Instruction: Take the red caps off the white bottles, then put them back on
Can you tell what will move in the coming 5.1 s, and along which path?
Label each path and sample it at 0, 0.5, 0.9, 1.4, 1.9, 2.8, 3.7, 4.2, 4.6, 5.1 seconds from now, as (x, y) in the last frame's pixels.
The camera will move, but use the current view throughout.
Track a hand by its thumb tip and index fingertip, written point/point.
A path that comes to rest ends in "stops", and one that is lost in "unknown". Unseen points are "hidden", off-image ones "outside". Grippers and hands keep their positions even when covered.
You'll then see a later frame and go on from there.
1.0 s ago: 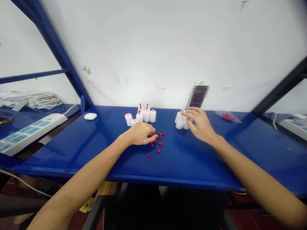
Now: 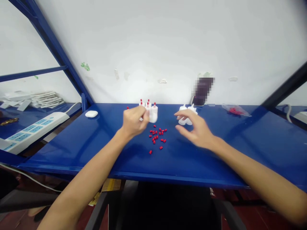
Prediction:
white nozzle lid: (141, 119) (171, 126) (176, 131) (181, 130) (191, 115) hidden hidden hidden hidden hidden
white nozzle lid: hidden (137, 123) (137, 123) (137, 123) (139, 121) (141, 119) (172, 130) (178, 132) (185, 131) (181, 129)
small red cap: hidden (137, 118) (137, 118) (137, 118) (138, 115) (138, 111) (165, 129) hidden hidden hidden
left hand: (147, 111)/(143, 120) (169, 127)/(163, 135) (171, 132)/(169, 139) (177, 131)/(174, 139) (157, 128)/(154, 131) (140, 111)/(137, 116) (167, 131)/(166, 136) (174, 135)/(173, 140) (174, 129)/(168, 140) (156, 134)/(150, 136)
right hand: (176, 127)/(174, 117) (168, 132)/(167, 120) (166, 135)/(173, 131) (165, 131)/(178, 133) (193, 110)/(185, 109) (170, 134)/(171, 129) (169, 129)/(169, 126) (166, 138)/(178, 134) (172, 126)/(186, 134) (180, 130)/(178, 129)

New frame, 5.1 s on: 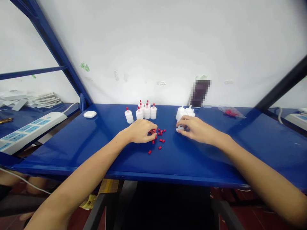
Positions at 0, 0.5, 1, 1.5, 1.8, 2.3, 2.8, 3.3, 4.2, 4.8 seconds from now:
white nozzle lid: (138, 125) (138, 125) (138, 125) (167, 133) (170, 132) (168, 131) (169, 132) (170, 130) (184, 129) (181, 124)
small red cap: (137, 120) (136, 120) (136, 119) (150, 124) (162, 127) (160, 127) (163, 129) (164, 124) hidden hidden
left hand: (155, 134)/(150, 136) (145, 118)/(146, 123) (139, 122)/(135, 123) (164, 124)/(162, 130) (165, 131)/(164, 131) (163, 130)/(162, 131) (164, 132)/(163, 133) (160, 129)/(166, 130) (156, 124)/(154, 126) (148, 117)/(145, 119)
right hand: (179, 130)/(177, 130) (184, 128)/(182, 127) (174, 134)/(174, 135) (166, 137)/(167, 131) (170, 132)/(169, 130) (169, 131)/(165, 127) (168, 133)/(166, 134) (170, 134)/(166, 134) (168, 126)/(180, 131) (181, 125)/(179, 124)

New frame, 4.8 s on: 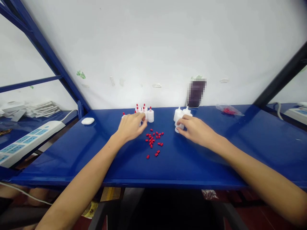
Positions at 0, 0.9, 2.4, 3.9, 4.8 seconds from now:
white nozzle lid: (138, 118) (139, 118) (160, 125) (181, 123) hidden
white nozzle lid: hidden hidden (139, 119) (139, 119) (152, 122)
small red cap: hidden hidden (138, 115) (138, 115) (155, 122)
left hand: (145, 121)/(143, 123) (136, 115)/(138, 112) (155, 128)/(156, 129) (151, 131)/(151, 133) (146, 121)/(152, 122)
right hand: (179, 127)/(178, 126) (179, 128)/(189, 134) (199, 105)/(192, 104) (182, 121)/(179, 122) (176, 129)/(176, 131)

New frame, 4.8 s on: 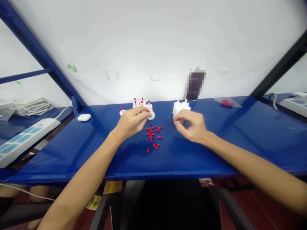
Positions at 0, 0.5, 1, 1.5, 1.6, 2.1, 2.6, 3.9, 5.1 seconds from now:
white nozzle lid: (151, 116) (169, 125) (166, 127) (179, 114) (179, 114) hidden hidden hidden hidden
white nozzle lid: hidden (138, 116) (138, 116) (138, 114) (138, 114) (139, 113) (147, 113) (180, 114) (179, 113)
small red cap: (154, 115) (166, 119) hidden hidden hidden hidden hidden hidden hidden
left hand: (145, 115)/(151, 116) (160, 124)/(166, 120) (166, 128)/(161, 129) (146, 124)/(141, 129) (147, 127)/(143, 130) (139, 114)/(140, 111) (143, 113)/(147, 109) (144, 116)/(144, 118) (142, 116)/(142, 118)
right hand: (175, 122)/(176, 124) (167, 126)/(171, 123) (161, 130)/(163, 130) (182, 111)/(176, 112) (183, 109)/(177, 108) (179, 115)/(176, 108) (178, 114)/(174, 106) (181, 111)/(182, 118) (183, 111)/(179, 111)

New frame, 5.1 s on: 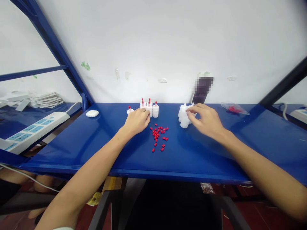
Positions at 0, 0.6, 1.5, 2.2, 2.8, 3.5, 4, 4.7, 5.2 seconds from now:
white nozzle lid: hidden hidden hidden hidden (165, 123) (173, 128) (184, 130) (195, 128) (191, 126)
left hand: (148, 116)/(147, 118) (151, 117)/(151, 118) (153, 119)/(153, 119) (153, 119)/(154, 119) (158, 122)/(164, 123) (169, 131)/(168, 128) (162, 124)/(159, 127) (157, 128)/(156, 131) (157, 126)/(160, 125)
right hand: (189, 114)/(186, 114) (188, 116)/(186, 116) (185, 118)/(188, 119) (191, 116)/(189, 115) (191, 112)/(193, 114) (170, 132)/(168, 125) (168, 130)/(184, 133) (193, 131)/(201, 127) (195, 126)/(203, 124)

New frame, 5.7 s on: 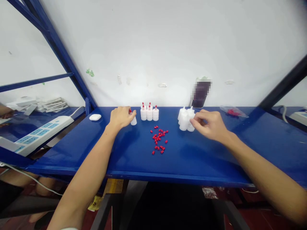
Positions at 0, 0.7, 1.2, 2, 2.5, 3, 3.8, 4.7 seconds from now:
white nozzle lid: (132, 116) (169, 132) (169, 134) (193, 117) (192, 122) hidden hidden hidden
white nozzle lid: hidden (136, 119) (136, 119) (136, 119) (136, 119) (137, 119) (166, 124) (172, 132)
small red cap: hidden (136, 114) (136, 114) (136, 114) (136, 113) (137, 112) (160, 124) hidden
left hand: (134, 111)/(129, 115) (167, 129)/(165, 131) (165, 133)/(164, 135) (156, 126)/(154, 129) (150, 117)/(146, 119) (140, 113)/(134, 120) (160, 126)/(161, 126) (171, 136)/(167, 133)
right hand: (191, 120)/(200, 127) (169, 140)/(168, 125) (168, 135)/(166, 136) (194, 113)/(191, 114) (195, 123)/(196, 123) (198, 114)/(201, 116) (191, 127)/(203, 132) (165, 139)/(168, 135)

